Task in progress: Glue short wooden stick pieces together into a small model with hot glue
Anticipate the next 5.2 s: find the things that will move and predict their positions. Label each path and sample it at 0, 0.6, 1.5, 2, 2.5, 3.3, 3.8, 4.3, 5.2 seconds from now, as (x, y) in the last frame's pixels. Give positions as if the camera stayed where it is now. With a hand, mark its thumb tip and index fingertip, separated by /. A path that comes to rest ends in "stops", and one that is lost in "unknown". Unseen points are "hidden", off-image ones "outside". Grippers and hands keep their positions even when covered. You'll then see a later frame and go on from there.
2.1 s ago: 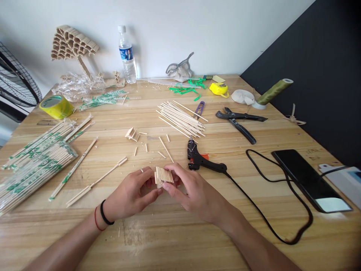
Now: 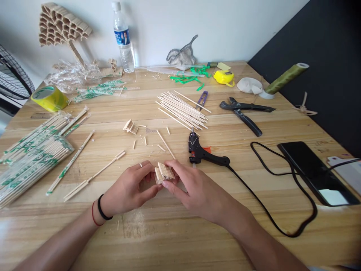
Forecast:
left hand: (161, 184)/(157, 182) (161, 185)/(158, 181) (161, 185)/(159, 180) (161, 184)/(157, 182) (160, 184)/(157, 182) (160, 183)/(155, 184) (160, 181)/(155, 183) (159, 178)/(161, 177) (159, 176)/(161, 173)

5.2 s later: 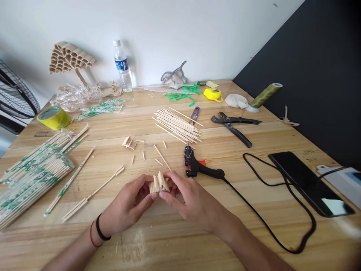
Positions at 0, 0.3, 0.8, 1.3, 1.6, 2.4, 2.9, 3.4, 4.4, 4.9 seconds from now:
small wooden stick model with ribbed panels: (159, 183) (158, 184) (159, 185) (158, 185) (158, 185) (159, 188) (160, 190) stops
left hand: (157, 192)/(159, 189) (157, 193)/(159, 187) (158, 194)/(159, 188) (158, 193)/(158, 187) (157, 194)/(158, 188) (158, 196)/(158, 190) (159, 198)/(159, 192) stops
right hand: (161, 192)/(160, 185) (161, 194)/(162, 189) (161, 194)/(167, 193) (161, 194)/(167, 194) (161, 195)/(167, 194) (162, 197)/(166, 196) (163, 199)/(166, 197) stops

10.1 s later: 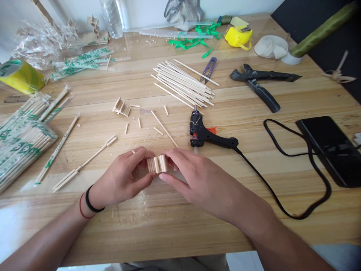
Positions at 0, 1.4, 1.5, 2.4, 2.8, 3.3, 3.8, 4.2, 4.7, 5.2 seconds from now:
right hand: (161, 173)/(163, 167) (161, 174)/(165, 168) (161, 174)/(165, 168) (160, 174)/(162, 168) (159, 171)/(163, 167) (160, 171)/(163, 168) (159, 172)/(156, 161) (159, 171)/(162, 167) stops

